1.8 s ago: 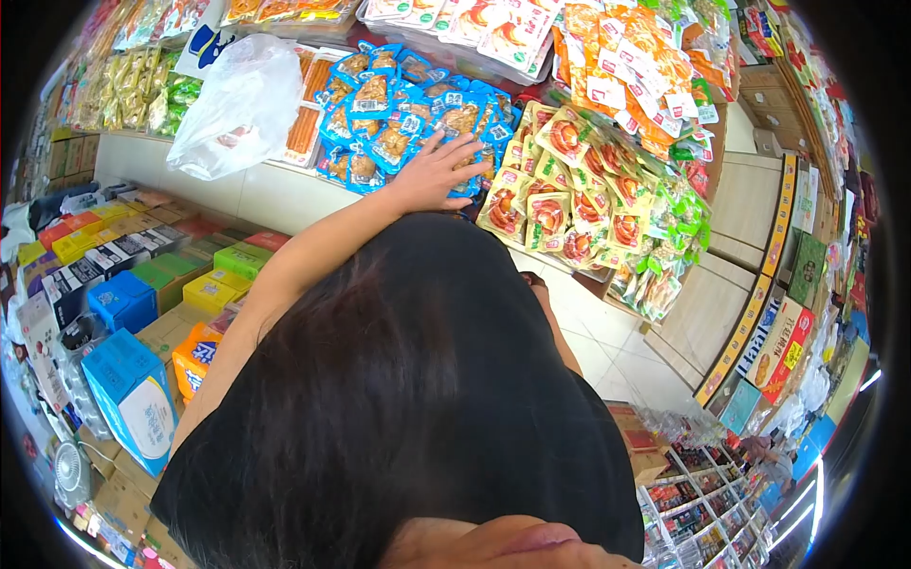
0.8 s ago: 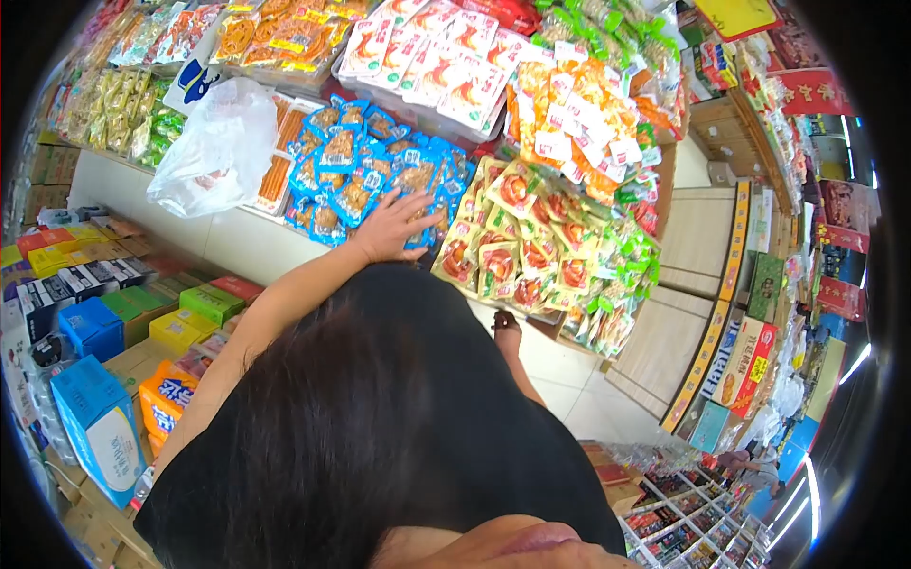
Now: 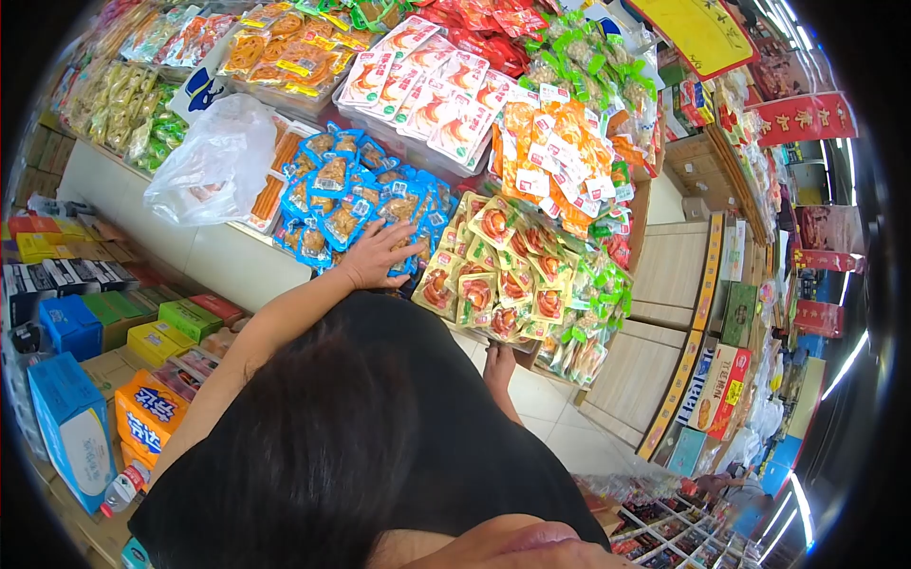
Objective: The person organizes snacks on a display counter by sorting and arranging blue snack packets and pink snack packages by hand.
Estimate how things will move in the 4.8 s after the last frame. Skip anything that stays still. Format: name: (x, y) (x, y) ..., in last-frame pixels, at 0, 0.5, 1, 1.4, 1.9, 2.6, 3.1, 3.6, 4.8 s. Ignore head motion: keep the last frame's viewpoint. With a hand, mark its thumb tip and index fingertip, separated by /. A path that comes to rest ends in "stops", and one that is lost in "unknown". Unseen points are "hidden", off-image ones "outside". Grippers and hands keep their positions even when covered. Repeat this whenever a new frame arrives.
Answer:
left hand: (405, 278)/(422, 245) (404, 278)/(424, 245) (391, 272)/(411, 242) (312, 265)/(321, 253) (296, 256)/(303, 249) (363, 140)/(371, 102) (401, 140)/(420, 94) (397, 136)/(420, 94) (399, 75)/(400, 41)
right hand: (494, 344)/(491, 345) (493, 343)/(489, 350) (492, 337)/(480, 343) (437, 360)/(436, 362) (418, 355)/(422, 358) (436, 159)/(453, 127) (423, 147)/(442, 110) (428, 132)/(450, 100) (442, 92)/(462, 70)

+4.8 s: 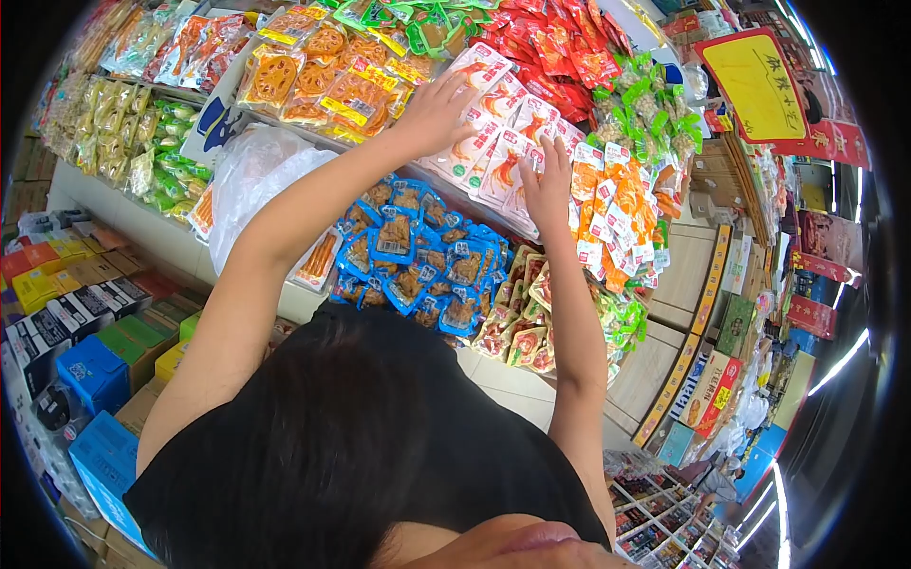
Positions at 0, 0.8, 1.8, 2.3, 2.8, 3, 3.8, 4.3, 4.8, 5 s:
left hand: (473, 131)/(475, 87) (479, 125)/(474, 87) (483, 137)/(493, 97) (455, 176)/(455, 165) (359, 331)/(356, 335) (324, 325)/(325, 329) (299, 325)/(296, 320) (311, 323)/(315, 319) (314, 316)/(319, 307) (314, 313)/(320, 305)
right hand: (521, 162)/(543, 137) (496, 121)/(507, 97) (503, 136)/(522, 114) (562, 156)/(560, 132) unknown

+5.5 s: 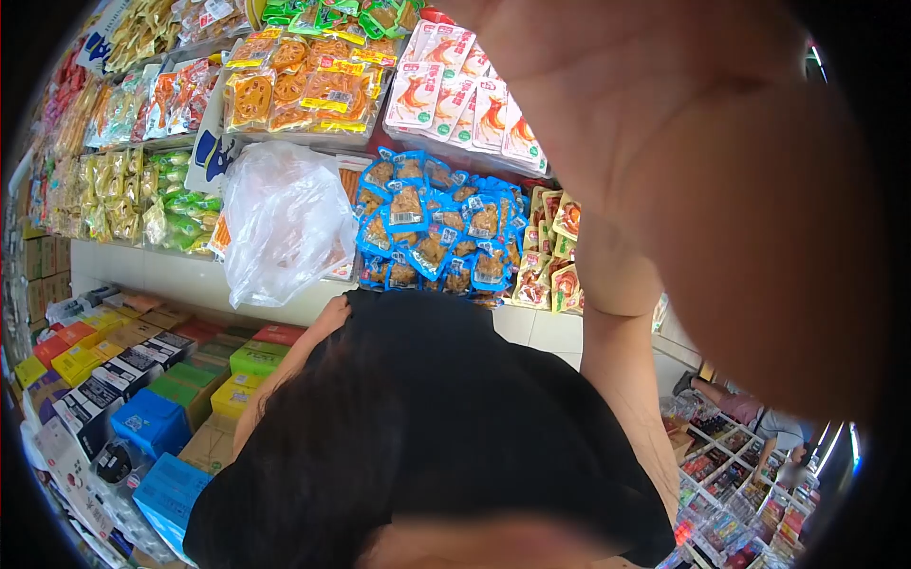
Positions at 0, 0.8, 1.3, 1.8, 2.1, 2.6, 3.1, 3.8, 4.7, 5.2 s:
left hand: (350, 305)/(351, 304) (346, 304)/(346, 302) (345, 305)/(348, 301) (353, 299)/(354, 293) (354, 298)/(357, 292) (347, 306)/(349, 300) (347, 306)/(348, 298) (348, 311)/(346, 302) (364, 318)/(366, 305) (357, 311)/(361, 311)

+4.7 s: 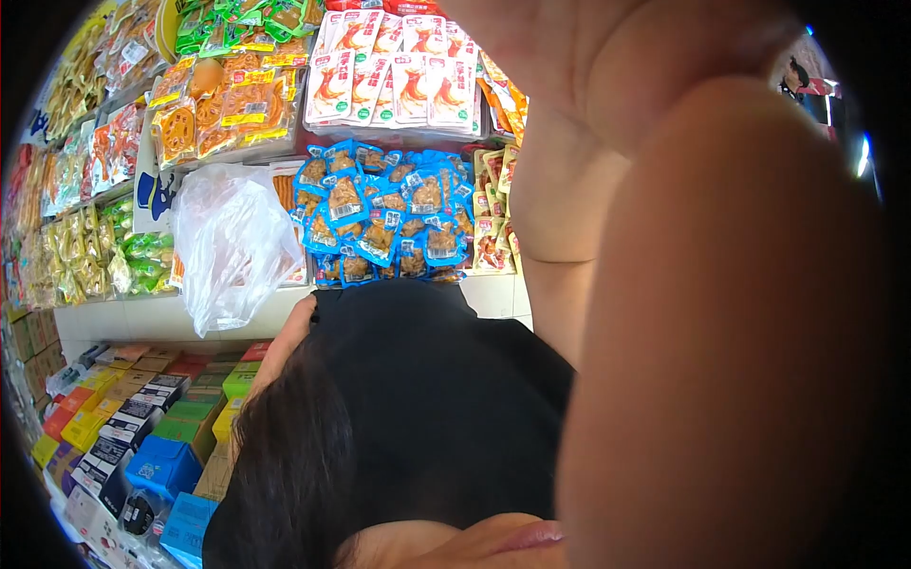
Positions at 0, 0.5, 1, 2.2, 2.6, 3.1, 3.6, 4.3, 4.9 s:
left hand: (328, 318)/(328, 305) (320, 313)/(325, 312) (310, 316)/(311, 313) (320, 306)/(325, 307) (320, 306)/(320, 311) (300, 315)/(297, 320) (318, 283)/(315, 276) (422, 137)/(421, 102) (408, 141)/(412, 105)

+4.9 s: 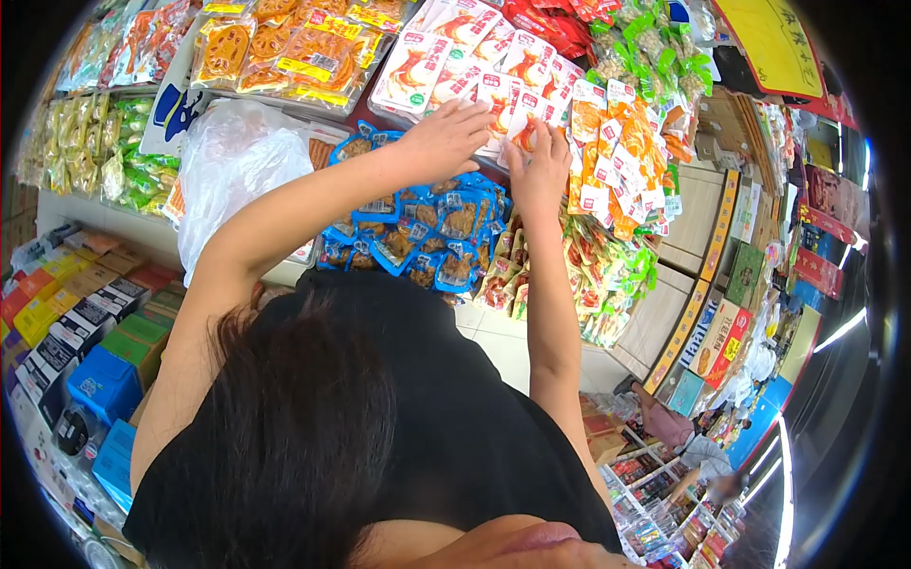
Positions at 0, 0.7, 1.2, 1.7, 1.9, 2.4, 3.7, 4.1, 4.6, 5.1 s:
pink and white snack packet: (461, 24) (461, 24) (461, 24) (461, 24) (461, 24) (461, 24) (461, 24) (461, 24) (462, 15) outside
pink and white snack packet: (530, 131) (514, 147) stops
left hand: (470, 165)/(491, 131) (481, 145)/(513, 100) (488, 140)/(506, 101) unknown
right hand: (511, 146)/(539, 120) (522, 54)/(545, 34) (515, 74)/(532, 55) (518, 82)/(529, 62) stops

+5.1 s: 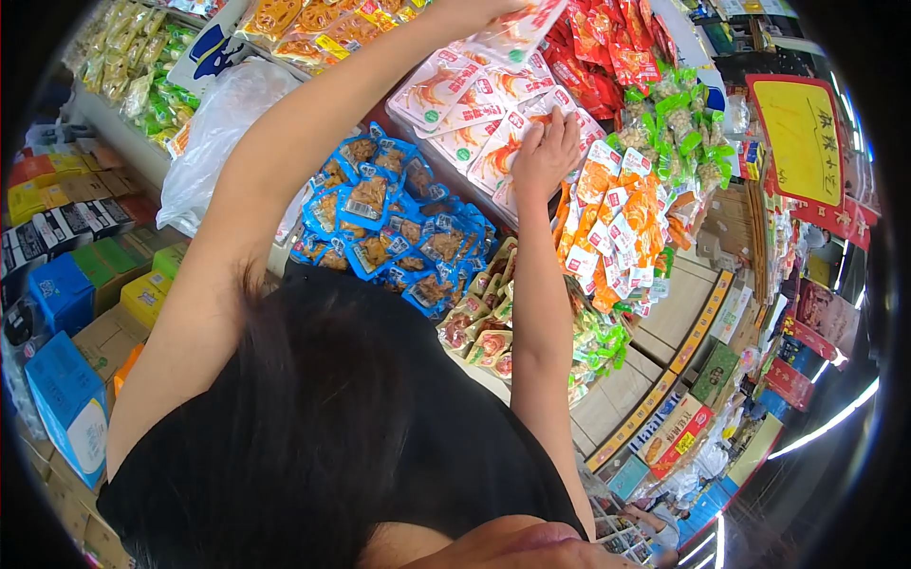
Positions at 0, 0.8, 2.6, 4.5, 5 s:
pink and white snack packet: (521, 24) (448, 79) (459, 86) (480, 44) (469, 65)
left hand: (516, 7)/(514, 4) (459, 101)/(443, 52) (470, 109)/(453, 78) (494, 40)/(490, 32) (485, 70)/(477, 60)

